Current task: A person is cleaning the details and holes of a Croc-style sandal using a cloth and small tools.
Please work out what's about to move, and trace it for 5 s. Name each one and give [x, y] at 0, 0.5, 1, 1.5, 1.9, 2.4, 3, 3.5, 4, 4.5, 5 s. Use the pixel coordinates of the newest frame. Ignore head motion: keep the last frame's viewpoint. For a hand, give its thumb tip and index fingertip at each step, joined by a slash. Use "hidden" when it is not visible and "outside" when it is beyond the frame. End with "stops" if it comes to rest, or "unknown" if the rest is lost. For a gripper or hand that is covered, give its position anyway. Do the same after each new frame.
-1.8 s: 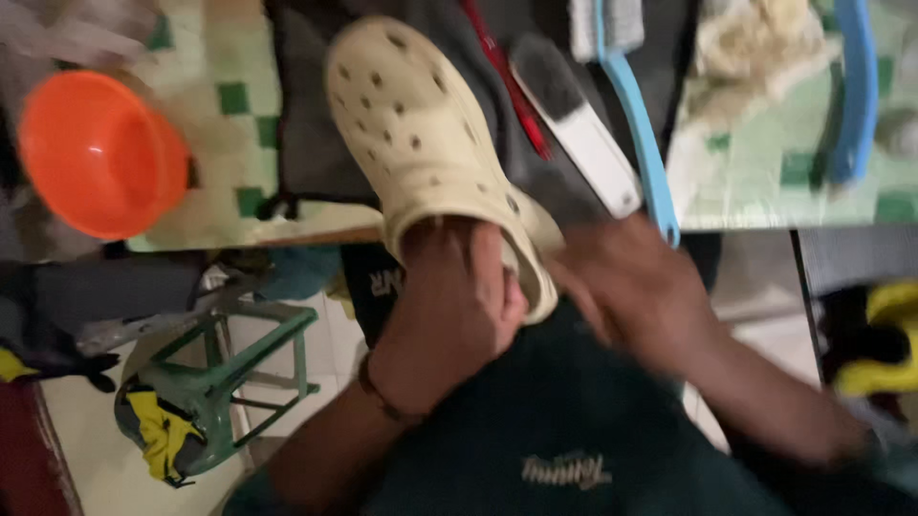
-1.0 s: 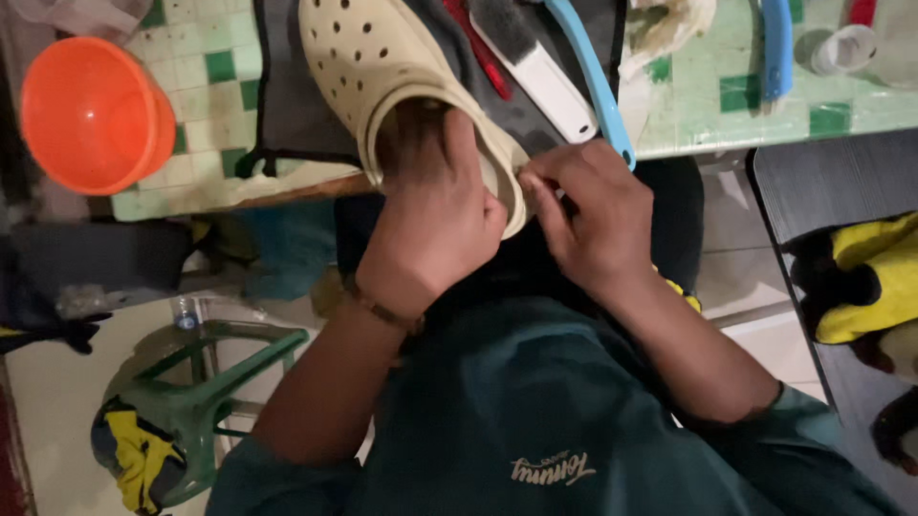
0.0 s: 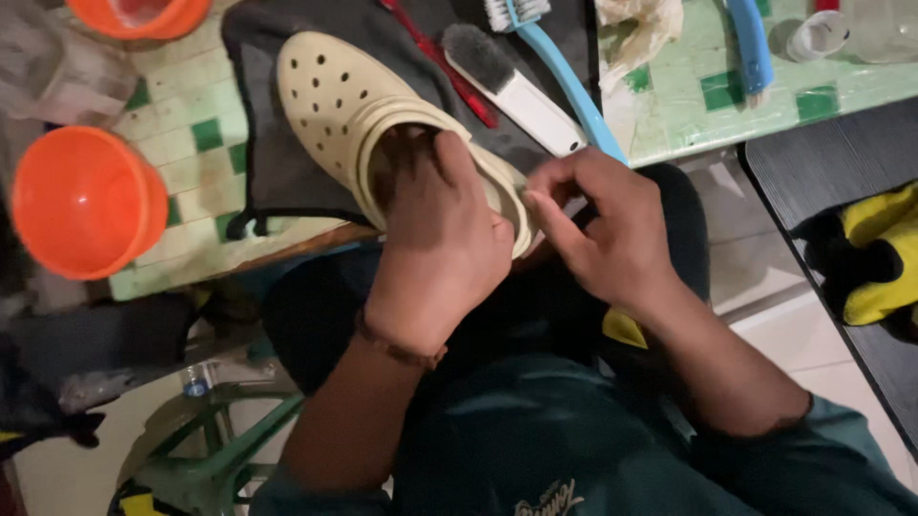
cream Croc-style clog: [390, 132] [394, 123] [404, 120] [402, 115] [398, 119] [391, 147] [390, 153] [395, 158] [391, 161] [378, 176] [389, 181]
small dark scouring pad scrap: [522, 189] [526, 203] hidden hidden hidden [498, 217] hidden hidden hidden [414, 200] hidden
left hand: [481, 219]/[462, 180] [480, 225]/[458, 164] [482, 224]/[466, 169] [483, 229]/[471, 189] [470, 227]/[456, 210] [462, 253]/[436, 239] [451, 266]/[415, 223] [447, 268]/[423, 238] [437, 265]/[416, 247] [389, 213]/[367, 171] [422, 234]/[404, 201]
right hand: [531, 201]/[533, 197] [537, 209]/[528, 206] [529, 179]/[526, 184] [530, 195]/[523, 191] [505, 180]/[497, 180] [508, 216]/[501, 207] [473, 200]/[470, 189] [455, 205]/[452, 195] [455, 210]/[450, 208] [422, 208]/[417, 195] [391, 221]/[380, 216]

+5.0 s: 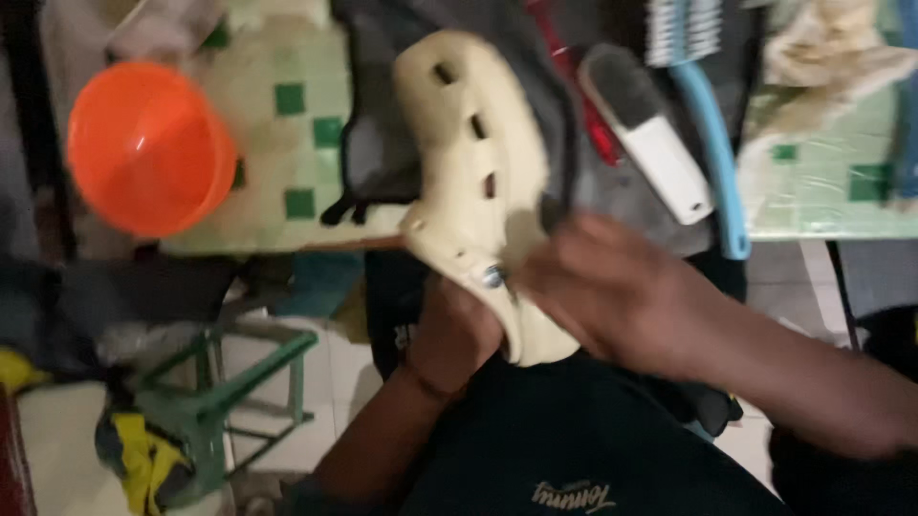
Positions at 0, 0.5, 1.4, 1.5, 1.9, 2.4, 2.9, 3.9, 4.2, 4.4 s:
cream Croc-style clog: [485, 198] [476, 198] [482, 195] [475, 197] [469, 204] [462, 197] [467, 193] [475, 201] stops
small dark scouring pad scrap: hidden hidden [560, 273] [527, 232] [517, 225] [510, 228] [509, 157] [665, 163] stops
crumpled stained tissue: [823, 60] [823, 60] [823, 60] [823, 60] [823, 60] [823, 60] [823, 60] [823, 60] [823, 60] [810, 46]
left hand: [508, 262]/[497, 223] [509, 256]/[488, 202] [491, 242]/[476, 190] [496, 236]/[494, 195] [484, 254]/[471, 207] [461, 240]/[472, 210] [477, 233]/[465, 189] [497, 249]/[480, 188] [501, 264]/[478, 203] [509, 266]/[489, 199]
right hand: [530, 284]/[515, 272] [529, 271]/[527, 268] [562, 276]/[552, 271] [536, 251]/[532, 246] [537, 259]/[530, 255] [526, 248]/[522, 237] [539, 208]/[515, 203] [673, 168]/[670, 167] [806, 117]/[837, 53] [822, 97]/[821, 48]

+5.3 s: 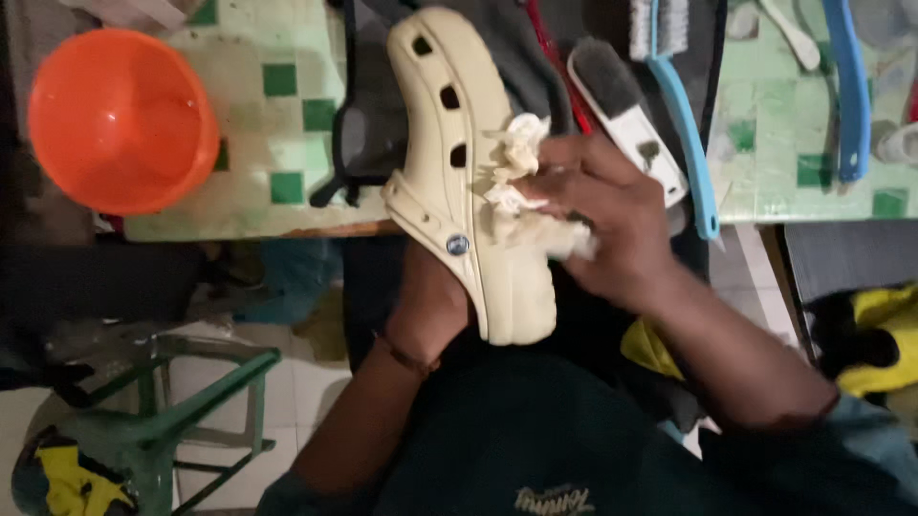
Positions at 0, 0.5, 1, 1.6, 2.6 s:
cream Croc-style clog: [468, 175] [481, 179] [503, 178] [499, 186] [501, 177]
crumpled stained tissue: [525, 193] [527, 271] [509, 364] [520, 375] [501, 371]
left hand: [500, 224]/[478, 169] [501, 228]/[492, 185] [515, 257]/[514, 211] [513, 243]/[515, 205] [524, 257]/[517, 208]
right hand: [529, 239]/[532, 198] [535, 269]/[538, 281] [563, 364]/[535, 334] [542, 394]/[537, 391] [534, 316]/[529, 355]

